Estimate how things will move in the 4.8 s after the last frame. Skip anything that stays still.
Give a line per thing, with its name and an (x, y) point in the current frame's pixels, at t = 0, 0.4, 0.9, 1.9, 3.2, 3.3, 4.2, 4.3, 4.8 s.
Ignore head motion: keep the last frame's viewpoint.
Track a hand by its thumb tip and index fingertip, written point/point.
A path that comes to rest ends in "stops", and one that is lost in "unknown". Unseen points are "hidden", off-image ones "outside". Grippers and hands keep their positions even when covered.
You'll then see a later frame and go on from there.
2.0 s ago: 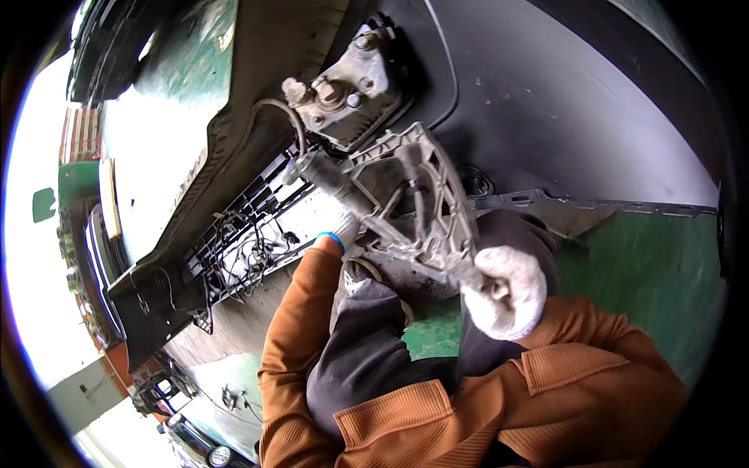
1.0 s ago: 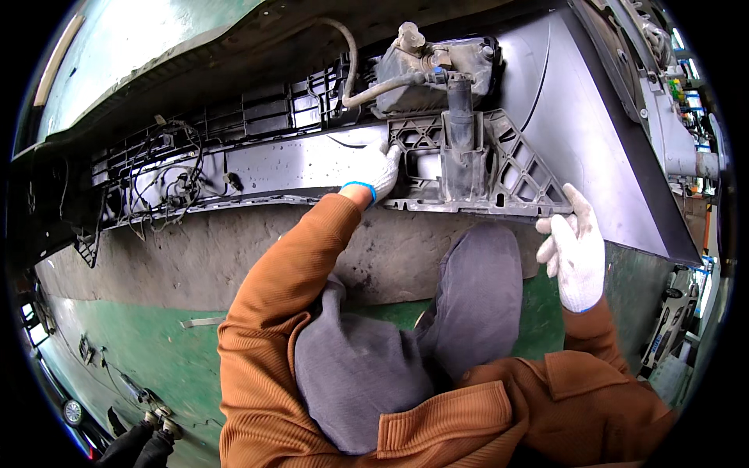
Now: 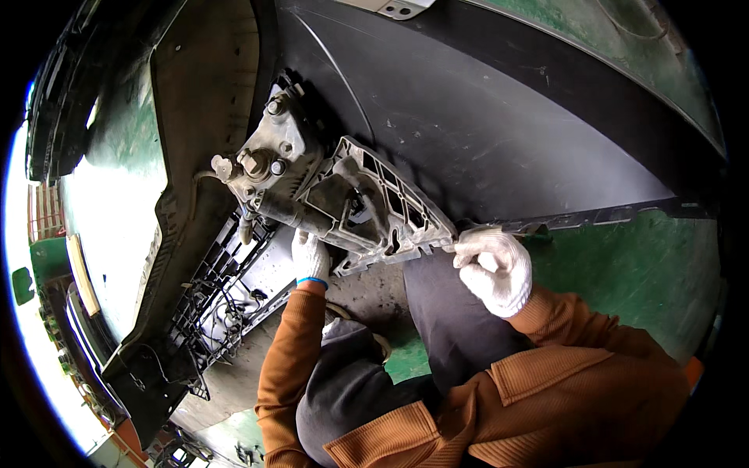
gray plastic lattice bracket with washer cylinder: (369, 211) (371, 208) (368, 204) (331, 253) (367, 217) (368, 212) (375, 192) stops
left hand: (314, 222)/(316, 214) (315, 231)/(313, 217) (314, 214)/(321, 208) (354, 306)/(354, 297) (356, 254)/(346, 253) stops
right hand: (461, 271)/(460, 250) (464, 231)/(467, 205) (439, 223)/(444, 204) (381, 262)/(341, 192) (307, 209)/(329, 150) (313, 210)/(327, 152) (386, 174)/(358, 107) (388, 174)/(362, 107) (394, 170)/(362, 106)

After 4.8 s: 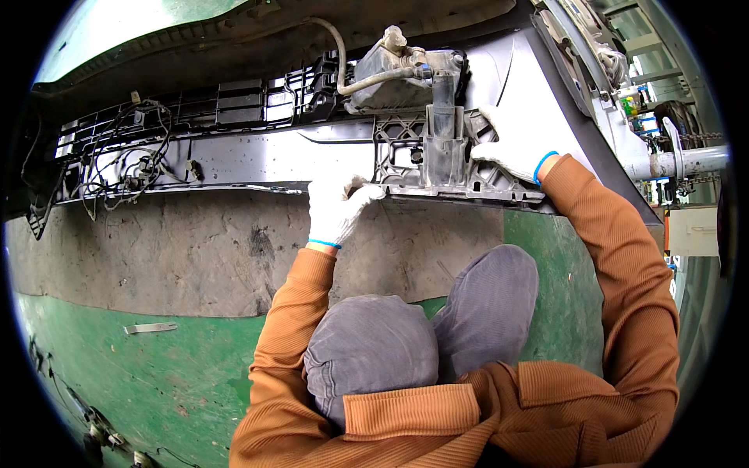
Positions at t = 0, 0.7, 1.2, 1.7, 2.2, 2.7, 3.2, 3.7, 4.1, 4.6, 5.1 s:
left hand: (378, 189)/(365, 185) (373, 188)/(362, 183) (369, 187)/(360, 188) (367, 185)/(360, 188) (369, 185)/(360, 184) (359, 188)/(352, 185) (361, 188)/(353, 185) (372, 195)/(363, 186) (375, 190)/(362, 186) stops
right hand: (479, 151)/(485, 108) (482, 154)/(485, 119) (522, 202)/(527, 162) (516, 197)/(529, 162) (517, 198)/(528, 168) (526, 238)/(529, 221) (496, 219)/(500, 201) (502, 196)/(504, 211) (503, 195)/(503, 202) (501, 194)/(504, 205) (500, 198)/(506, 208)

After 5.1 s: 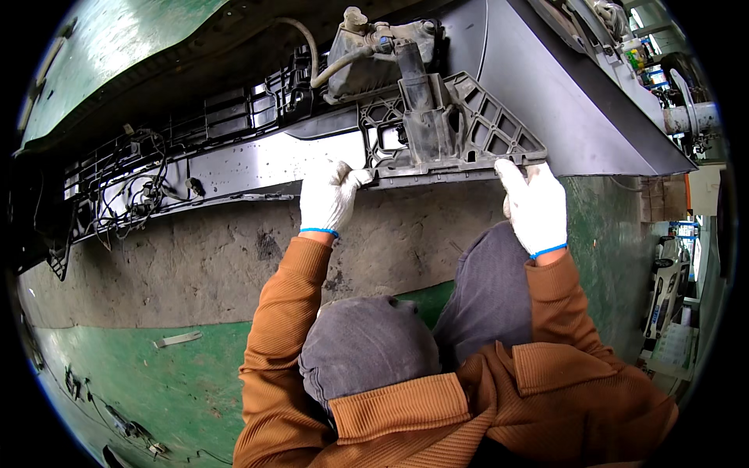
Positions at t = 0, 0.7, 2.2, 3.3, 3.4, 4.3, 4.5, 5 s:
green-handled screwdriver: hidden hidden (540, 244) (486, 198) (482, 193) (474, 146) (471, 139) (477, 131)
left hand: (369, 176)/(349, 179) (365, 178)/(345, 181) (370, 161)/(357, 161) (381, 163)/(360, 163) (379, 164)/(359, 165) stops
right hand: (501, 169)/(510, 179) (522, 190)/(527, 173) (545, 272)/(533, 241) (520, 223)/(495, 186) (533, 223)/(498, 187) (515, 125)/(506, 118) (505, 108)/(496, 108) (511, 92)/(507, 98)

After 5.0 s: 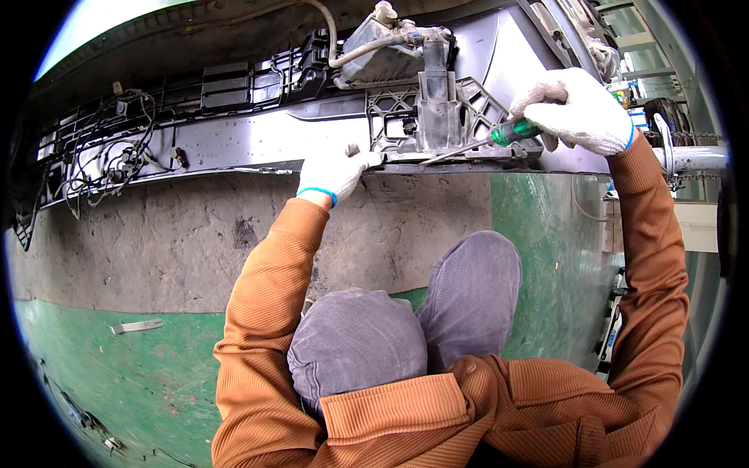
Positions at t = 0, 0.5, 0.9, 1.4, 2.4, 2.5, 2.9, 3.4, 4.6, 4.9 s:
green-handled screwdriver: (493, 138) (502, 141) (506, 151) (509, 170) (546, 200) (547, 202) (543, 222) (536, 201) (540, 140) (544, 148)
left hand: (374, 158)/(356, 157) (381, 160)/(359, 157) (383, 161)/(361, 160) (358, 148)/(356, 144) (406, 182)/(404, 148) (408, 180)/(406, 147) (403, 173)/(405, 151) (404, 175)/(405, 156) (405, 170)/(401, 157) (402, 167)/(402, 150)
right hand: (531, 109)/(523, 114) (533, 116)/(531, 121) (536, 135)/(534, 137) (539, 162)/(535, 159) (571, 232)/(575, 209) (574, 234)/(573, 215) (562, 254)/(561, 236) (562, 235)/(557, 212) (562, 123)/(563, 122) (569, 140)/(569, 134)

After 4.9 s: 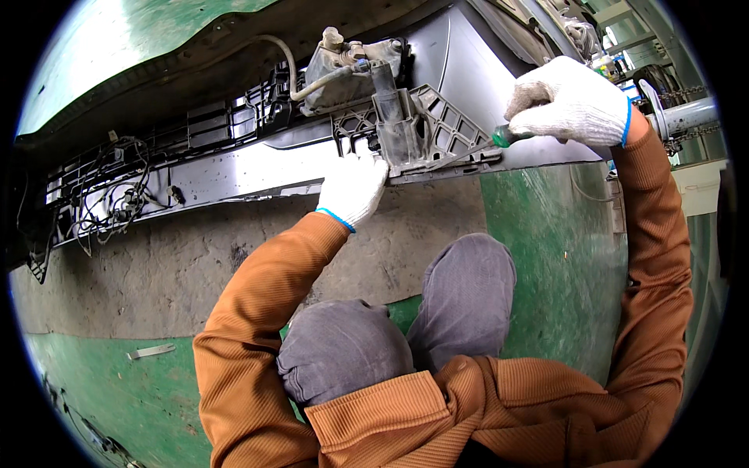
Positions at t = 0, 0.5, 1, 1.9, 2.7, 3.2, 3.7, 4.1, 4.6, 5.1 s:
gray plastic lattice bracket with washer cylinder: (412, 136) (415, 137) (418, 138) (421, 130) (424, 130) (417, 132) (418, 134) (417, 134) (420, 131) (429, 130)
green-handled screwdriver: (495, 140) (493, 152) (523, 121) (545, 186) hidden hidden (501, 124) (524, 116) (569, 183) (559, 256)
left hand: (377, 181)/(373, 165) (377, 183)/(374, 168) (379, 183)/(376, 174) (427, 184)/(433, 161) (433, 175)/(436, 165) (435, 175)/(437, 167) (432, 178)/(437, 168) (434, 180)/(438, 171) (429, 184)/(435, 168) (433, 181)/(434, 158)
right hand: (518, 127)/(522, 121) (517, 145)/(521, 137) (549, 102)/(551, 101) (573, 211)/(577, 189) (523, 142)/(521, 123) (500, 118)/(483, 90) (490, 25)/(484, 17) outside (592, 83)/(579, 72) (523, 199)/(520, 218)

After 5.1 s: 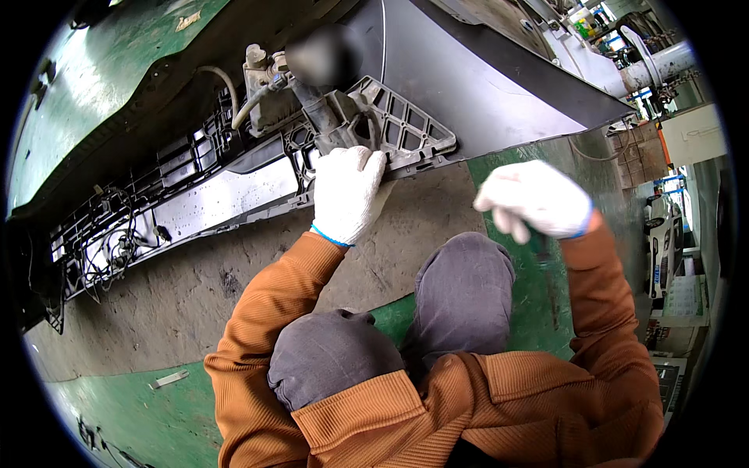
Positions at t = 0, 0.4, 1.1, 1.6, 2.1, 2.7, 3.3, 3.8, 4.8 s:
green-handled screwdriver: (540, 248) (463, 255) (444, 253) (403, 258) (403, 258) (408, 261) (405, 159) (350, 168) (323, 123)
left hand: (390, 180)/(384, 156) (406, 178)/(399, 155) (381, 195)/(367, 162) (364, 191)/(346, 181) (362, 188)/(348, 181) (357, 197)/(337, 170) (356, 189)/(342, 175) (355, 186)/(341, 182) (353, 185)/(348, 178)
right hand: (485, 189)/(489, 208) (440, 134)/(434, 180) (435, 137)/(429, 177) (391, 154)/(392, 187) (392, 151)/(390, 185) (396, 153)/(393, 183) (512, 44)/(471, 31) (418, 63)/(386, 31) (261, 37)/(251, 29)

